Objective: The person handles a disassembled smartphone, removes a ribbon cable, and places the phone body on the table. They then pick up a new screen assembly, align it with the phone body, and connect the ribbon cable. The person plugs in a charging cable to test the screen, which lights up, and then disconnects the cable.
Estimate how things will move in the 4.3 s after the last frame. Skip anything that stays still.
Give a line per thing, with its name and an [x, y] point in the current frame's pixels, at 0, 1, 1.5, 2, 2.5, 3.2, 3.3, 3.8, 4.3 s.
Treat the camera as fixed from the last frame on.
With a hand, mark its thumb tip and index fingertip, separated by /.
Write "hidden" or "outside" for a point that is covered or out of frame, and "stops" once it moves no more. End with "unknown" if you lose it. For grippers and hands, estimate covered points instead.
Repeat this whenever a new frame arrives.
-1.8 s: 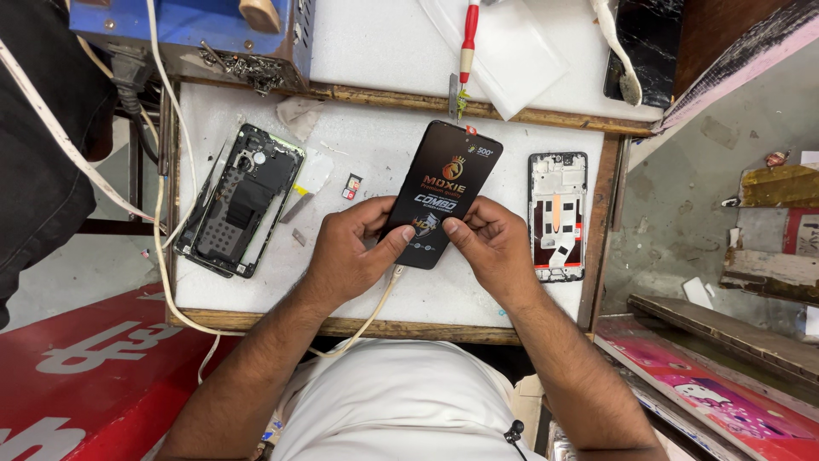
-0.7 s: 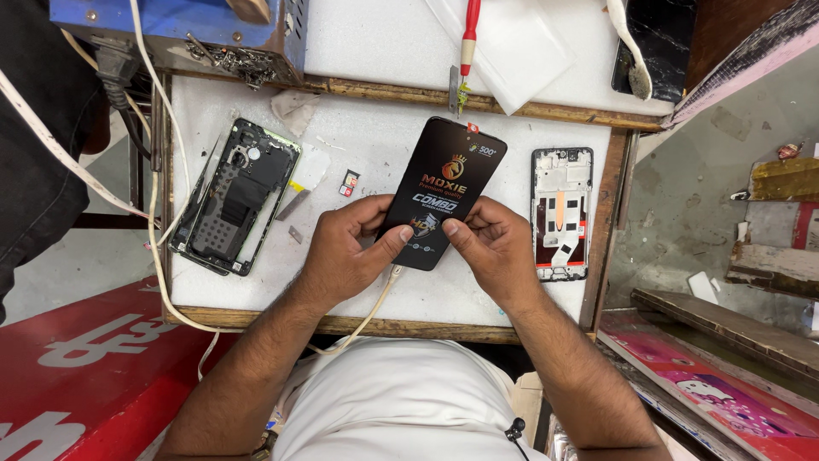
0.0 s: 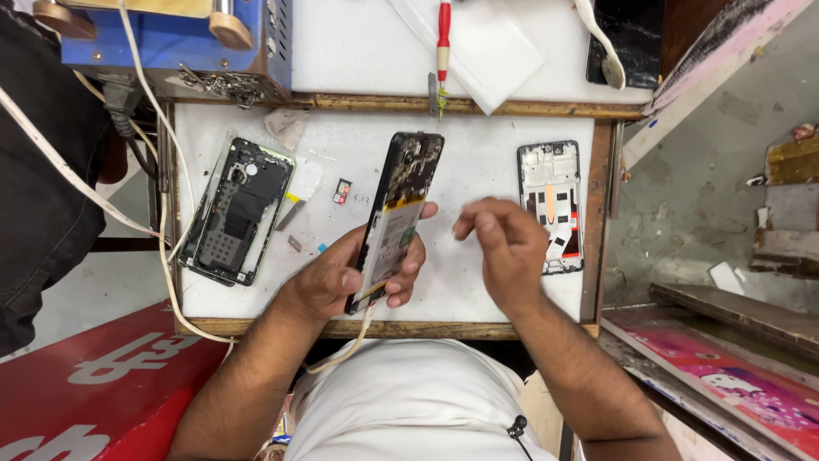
smartphone with printed screen film and open back: [395, 220] [436, 264] [443, 266] [412, 205] stops
left hand: [352, 280]/[430, 213] [392, 313]/[462, 267] [408, 315]/[466, 256] [423, 275]/[373, 182] [429, 276]/[375, 186] [429, 281]/[387, 189] stops
right hand: [477, 221]/[464, 205] [472, 254]/[451, 229] [474, 245]/[461, 205] [448, 233]/[438, 195] [444, 236]/[436, 203] stops

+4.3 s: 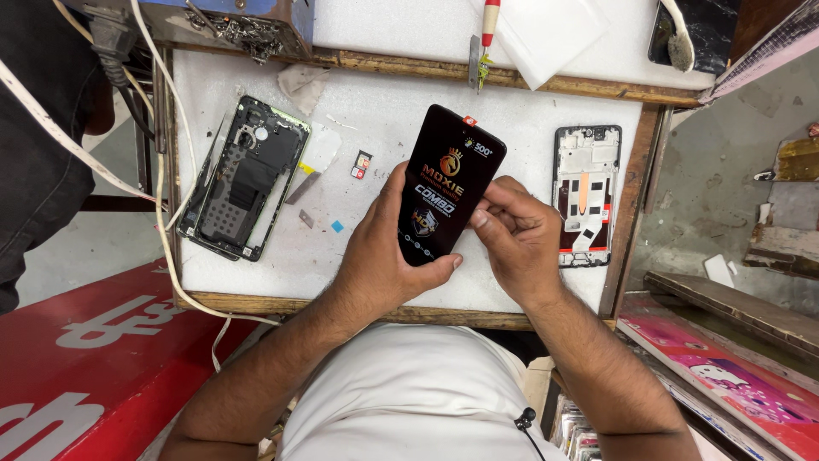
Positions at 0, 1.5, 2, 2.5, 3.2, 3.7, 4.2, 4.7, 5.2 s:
smartphone with printed screen film and open back: [448, 184] [449, 184] [449, 183] [449, 183] [449, 183] [449, 184] [454, 193] [443, 186] [509, 218]
left hand: [458, 263]/[416, 160] [457, 263]/[409, 158] [457, 261]/[413, 159] [457, 260]/[411, 158] [457, 261]/[413, 158] [457, 261]/[413, 159] [411, 226]/[409, 181] [413, 240]/[409, 211] [425, 282]/[408, 236]
right hand: [477, 215]/[474, 185] [478, 210]/[473, 182] [478, 209]/[471, 183] [479, 209]/[474, 183] [478, 209]/[473, 183] [481, 209]/[472, 185] [469, 210]/[478, 172] [473, 230]/[481, 170] [506, 239]/[509, 177]

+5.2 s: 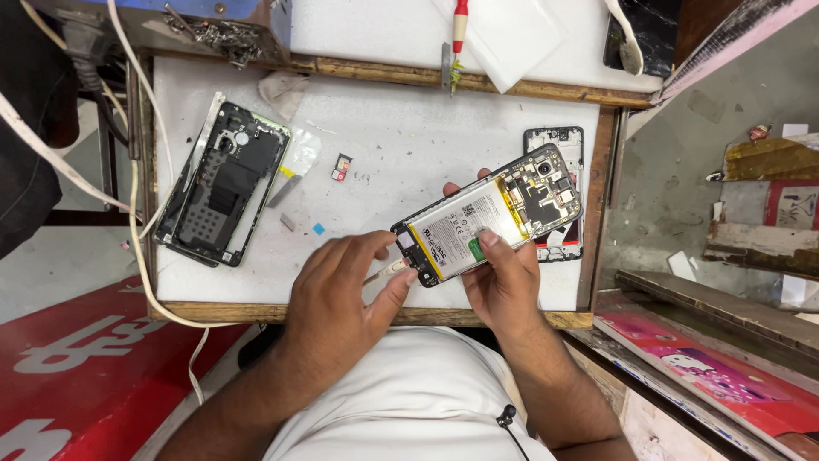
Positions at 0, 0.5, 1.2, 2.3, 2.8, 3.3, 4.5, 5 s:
smartphone with printed screen film and open back: [486, 214] [497, 213] [454, 231] [447, 241] [446, 244] [438, 244] [425, 252] [423, 251]
white charging cable: [157, 306] [157, 303] [169, 298] [180, 293] [178, 299] [163, 305] [162, 304] [155, 304]
left hand: [410, 279]/[392, 234] [417, 272]/[410, 247] [446, 260]/[464, 228] [447, 253]/[461, 227] [431, 268]/[464, 232] [429, 267]/[452, 230] [440, 246]/[426, 204] [438, 245]/[428, 210]
right hand: [484, 234]/[484, 176] [499, 230]/[496, 177] [447, 263]/[428, 229] [440, 269]/[424, 248] [440, 266]/[425, 245] [434, 268]/[420, 242] [425, 273]/[413, 238] [423, 270]/[411, 239]

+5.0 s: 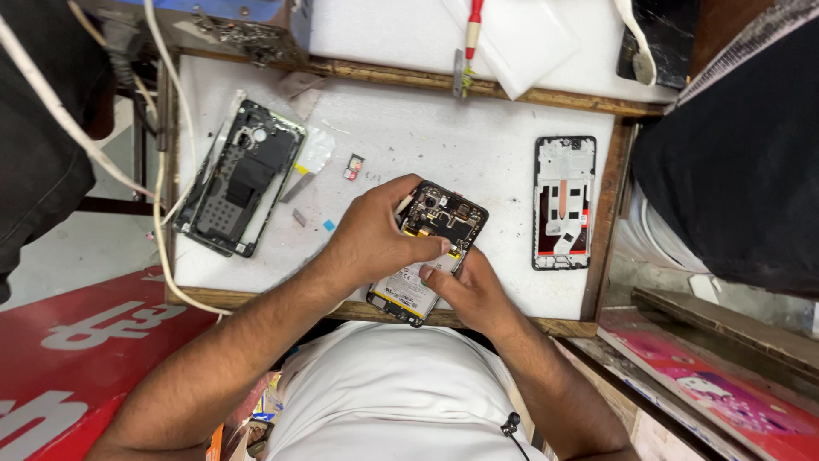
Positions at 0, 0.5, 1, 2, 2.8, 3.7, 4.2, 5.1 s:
smartphone with printed screen film and open back: [427, 254] [450, 245] [491, 214] [502, 219] [483, 207] [443, 186] [445, 193] [432, 187]
left hand: [441, 248]/[434, 214] [356, 216]/[375, 198] [394, 295]/[402, 277] [413, 273]/[418, 261] [449, 271]/[467, 227] [415, 223]/[425, 196] [417, 226]/[428, 198] [407, 222]/[416, 197]
right hand: [427, 273]/[417, 243] [477, 237]/[434, 223] [533, 205]/[494, 184] [504, 227]/[513, 192] [489, 233]/[490, 188] [454, 223]/[453, 199] [452, 238]/[460, 187] [604, 230]/[620, 207]

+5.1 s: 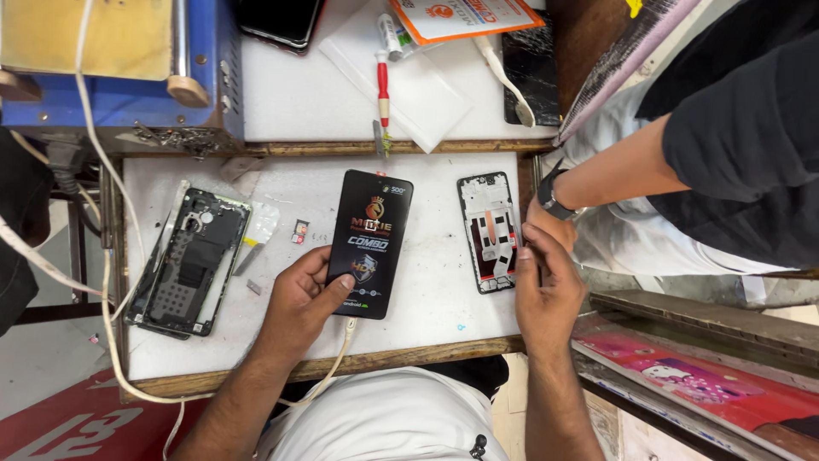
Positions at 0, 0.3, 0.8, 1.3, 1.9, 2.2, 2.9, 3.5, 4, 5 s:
smartphone with printed screen film and open back: [369, 243] [367, 244] [359, 238] [347, 234] [345, 227] [345, 226] [354, 232] [327, 236] [341, 249] [374, 261]
red and cream screwdriver: [383, 101] [383, 101] [383, 101] [383, 101] [364, 60] [355, 50] [348, 69] stops
thin metal blade: [377, 140] [377, 140] [377, 140] [380, 134] hidden hidden [310, 96] stops
left hand: [351, 279]/[357, 255] [349, 280]/[355, 254] [342, 276]/[349, 249] [335, 271]/[340, 243] [332, 265]/[336, 236] [330, 265]/[336, 237] [338, 273]/[341, 243] [318, 278]/[320, 247] [328, 288]/[329, 255] [363, 295]/[363, 269]
right hand: [522, 251]/[530, 229] [479, 265]/[485, 240] [451, 236]/[450, 213] [382, 154]/[382, 121] [369, 104]/[368, 87] [356, 85]/[364, 76] [404, 243]/[393, 214] [408, 300]/[389, 288] [462, 308]/[446, 294] [392, 289]/[386, 287]

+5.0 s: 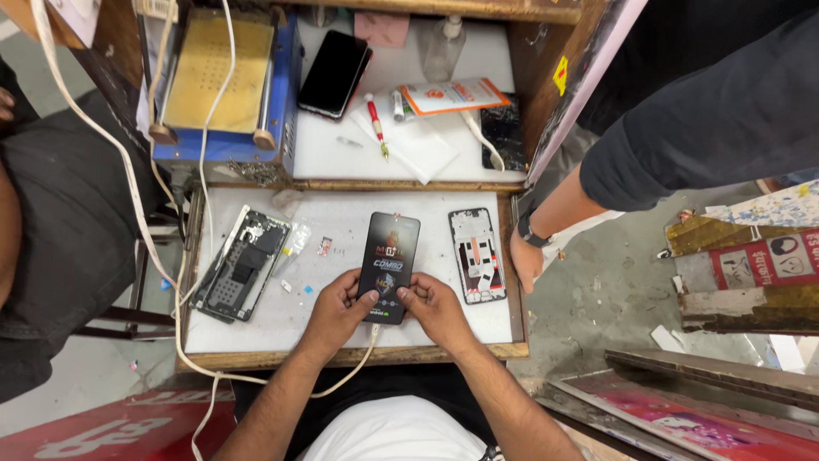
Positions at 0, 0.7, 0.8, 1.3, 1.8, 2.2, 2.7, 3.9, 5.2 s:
right hand: [400, 291]/[395, 291] [406, 280]/[399, 272] [407, 278]/[399, 270] [409, 285]/[403, 276] stops

